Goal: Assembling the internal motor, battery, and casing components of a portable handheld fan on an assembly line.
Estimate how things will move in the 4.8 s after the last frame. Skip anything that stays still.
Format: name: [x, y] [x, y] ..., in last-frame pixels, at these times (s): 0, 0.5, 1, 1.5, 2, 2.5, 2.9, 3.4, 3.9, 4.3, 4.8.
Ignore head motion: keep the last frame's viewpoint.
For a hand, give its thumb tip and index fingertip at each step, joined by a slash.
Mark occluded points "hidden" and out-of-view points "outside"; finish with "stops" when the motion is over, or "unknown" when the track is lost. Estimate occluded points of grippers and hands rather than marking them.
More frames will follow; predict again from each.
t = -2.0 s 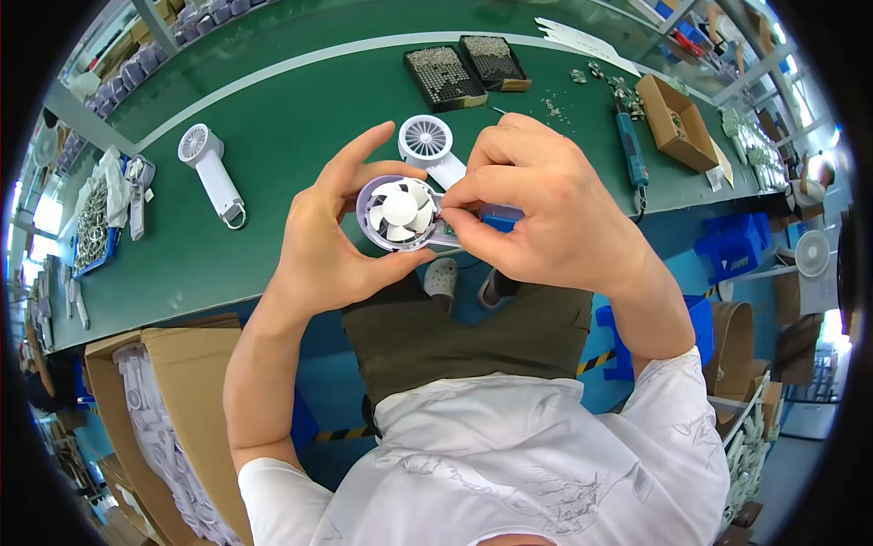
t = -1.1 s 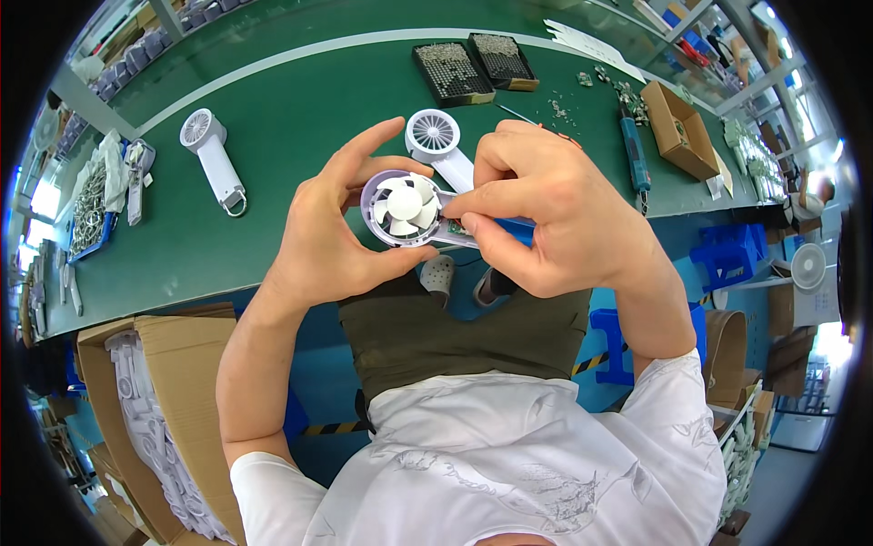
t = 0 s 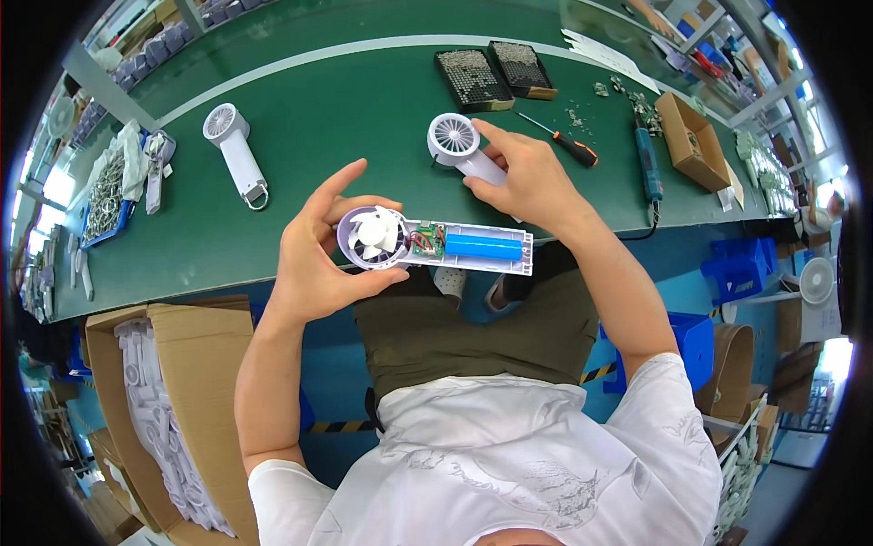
lilac fan casing half with blades and blue battery: [428, 242] [412, 207] [408, 190] [423, 190] [430, 190] [434, 186] [442, 193] [430, 200] [422, 209] stops
white fan casing half with round grille: [477, 165] [526, 110] [539, 133] [546, 153] [501, 165] [463, 175] [489, 183] [451, 192] [434, 195] stops
left hand: [400, 272]/[363, 162] [389, 242]/[347, 140] [388, 224]/[350, 132] [403, 219]/[371, 130] [406, 221]/[377, 130] [413, 215]/[384, 132] [415, 218]/[389, 136] [417, 219]/[395, 137] [420, 222]/[399, 131] stops
right hand: [473, 182]/[476, 123] [527, 137]/[523, 70] [535, 151]/[536, 86] [531, 164]/[527, 98] [488, 179]/[468, 113] [460, 170]/[431, 103] [476, 171]/[455, 101] [457, 195]/[430, 139] [458, 201]/[430, 152] stops

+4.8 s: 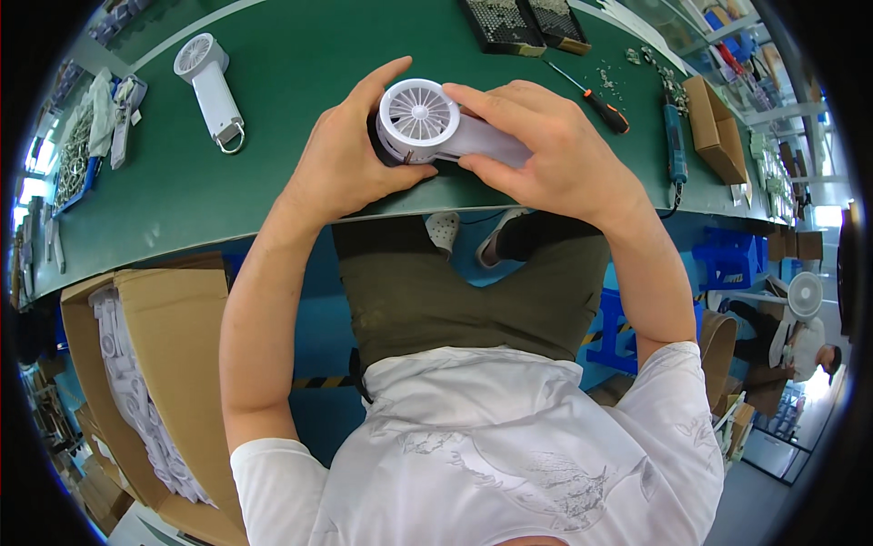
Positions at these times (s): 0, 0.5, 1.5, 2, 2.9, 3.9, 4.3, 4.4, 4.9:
lilac fan casing half with blades and blue battery: [431, 160] [433, 149] [437, 123] [437, 120] [429, 123] [415, 169] [401, 164] [404, 166] [412, 171]
white fan casing half with round grille: [465, 135] [461, 140] [424, 143] [423, 143] [419, 143] [437, 133] [475, 159] [527, 167] [460, 157]
left hand: [426, 172]/[411, 64] [420, 182]/[402, 73] [424, 161]/[408, 91] [424, 157]/[407, 90] [425, 163]/[407, 91] [443, 159]/[412, 57] [419, 163]/[420, 53] [394, 157]/[401, 77] [349, 142]/[396, 66]
right hand: [477, 157]/[451, 94] [451, 172]/[451, 84] [438, 160]/[442, 125] [420, 178]/[443, 112] [414, 189]/[434, 121] [437, 139]/[462, 112] [436, 135]/[458, 89] [433, 135]/[457, 92] [419, 148]/[448, 88]

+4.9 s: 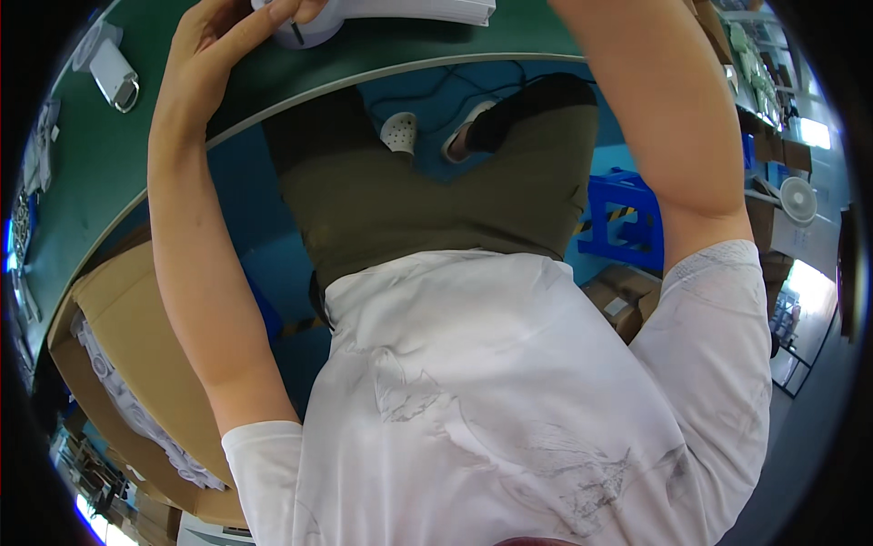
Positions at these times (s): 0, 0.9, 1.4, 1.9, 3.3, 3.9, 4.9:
lilac fan casing half with blades and blue battery: [311, 37] [281, 42] [300, 36] [307, 37] [310, 40] [307, 38] hidden
white fan casing half with round grille: [371, 7] outside [346, 3] [351, 5] [348, 8] [350, 6] hidden
metal D-ring: outside outside outside outside [530, 26] [539, 20] [511, 14]
left hand: [224, 26]/outside [259, 16]/outside [268, 19]/outside [276, 26]/outside stops
right hand: [317, 11]/outside outside outside outside [523, 69]/[532, 47] [520, 16]/[499, 14] [490, 8]/outside

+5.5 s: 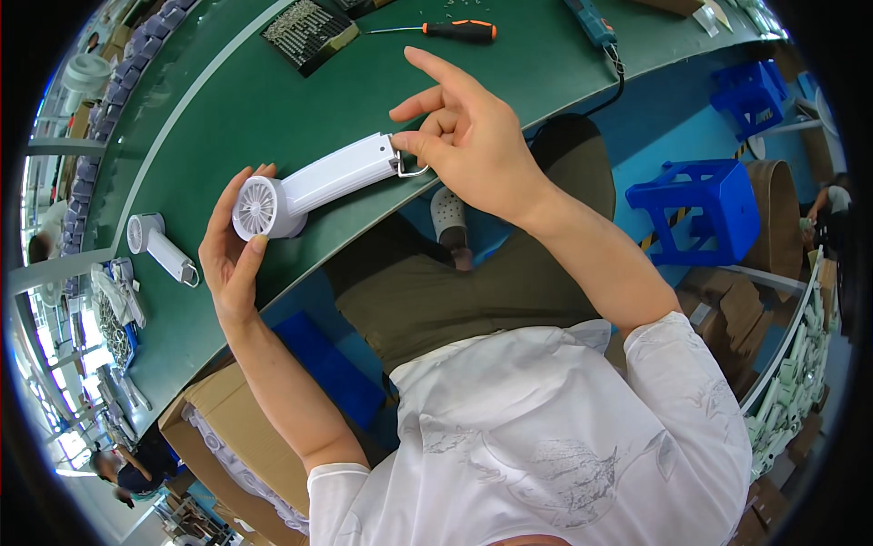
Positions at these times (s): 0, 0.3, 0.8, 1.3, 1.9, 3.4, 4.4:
white fan casing half with round grille: [312, 186] [311, 184] [311, 184] [310, 184] [310, 184] [313, 183] [299, 199]
right hand: [409, 141]/[407, 57] [400, 139]/[411, 60] [399, 126]/[407, 58] [403, 129]/[399, 72] [402, 172]/[371, 110] [412, 183]/[398, 135] [357, 187]/[307, 148]

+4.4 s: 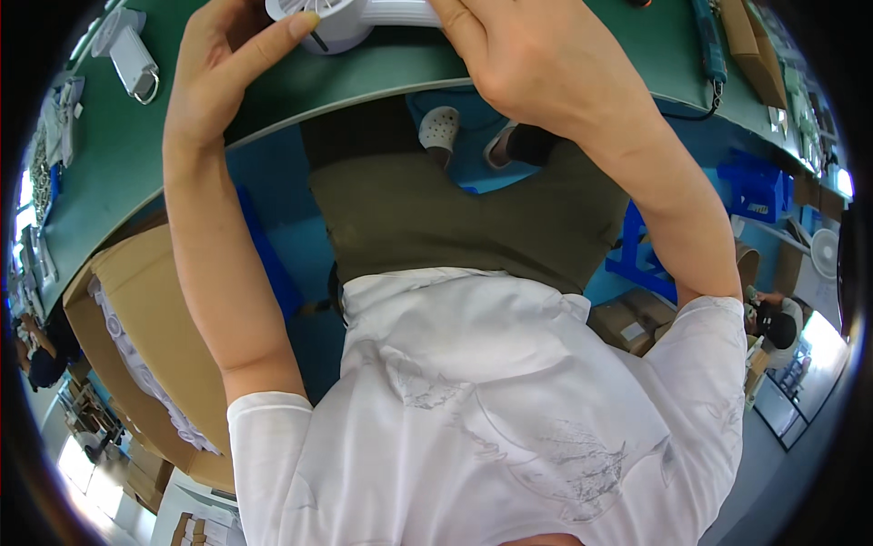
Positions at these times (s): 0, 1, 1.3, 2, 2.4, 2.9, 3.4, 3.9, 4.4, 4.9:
lilac fan casing half with blades and blue battery: [348, 41] [343, 43] [350, 47] [354, 42] [355, 43] [343, 27] [329, 134] [344, 161] [319, 174] [332, 171]
white fan casing half with round grille: [382, 10] [391, 11] [394, 11] [406, 3] [401, 7] [366, 77] [343, 172] [353, 198] [331, 209] [340, 206]
left hand: [322, 18]/outside [353, 8]/outside [346, 13]/outside [314, 28]/outside [317, 37]/outside [357, 134]/[369, 98] [376, 234]/[361, 82] [395, 244]/[361, 86] [362, 255]/[316, 93] [370, 252]/[329, 106]
right hand: [473, 34]/outside [485, 40]/outside [474, 36]/outside [459, 13]/[472, 8] [448, 24]/[476, 23] [437, 124]/[455, 80] [437, 198]/[461, 151] [437, 213]/[469, 177] [419, 230]/[458, 178] [414, 232]/[454, 171]

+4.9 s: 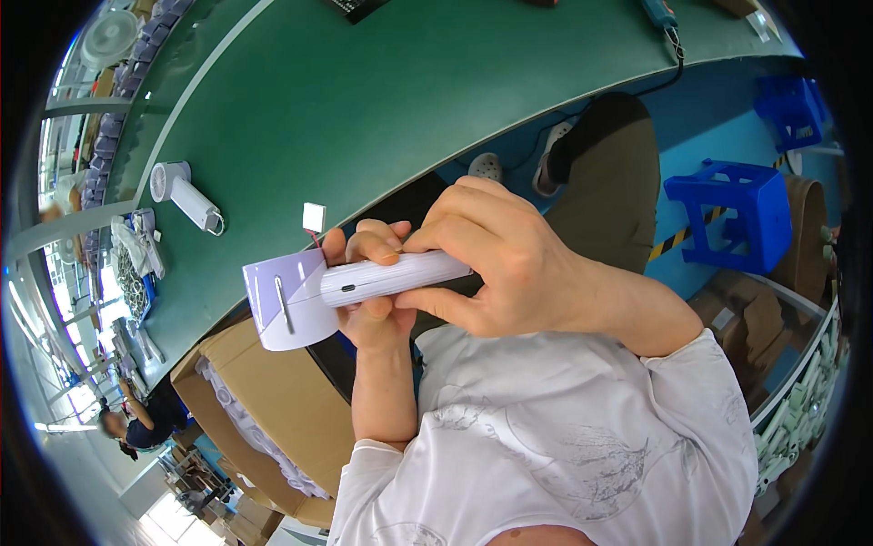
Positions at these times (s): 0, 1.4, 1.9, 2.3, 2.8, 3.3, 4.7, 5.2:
lilac fan casing half with blades and blue battery: [341, 273] [375, 281] [381, 255] [436, 174] [394, 188] [289, 288] [303, 271] [324, 213]
white fan casing half with round grille: [352, 293] [388, 300] [391, 277] [466, 173] [413, 178] [288, 264] [303, 250] [332, 189]
metal D-ring: hidden hidden hidden [489, 303] [496, 296] hidden hidden [448, 278]
left hand: [382, 318]/[328, 231] [407, 333]/[358, 243] [410, 305]/[380, 205] [447, 263]/[453, 179] [462, 274]/[421, 148] [383, 305]/[336, 227] [386, 290]/[370, 226] [371, 254]/[400, 210]
right hand: [415, 297]/[420, 250] [433, 290]/[394, 256] [432, 277]/[408, 241] [484, 191]/[447, 181] [455, 190]/[425, 197] [414, 306]/[387, 249] [426, 274]/[405, 232] [416, 275]/[431, 243]

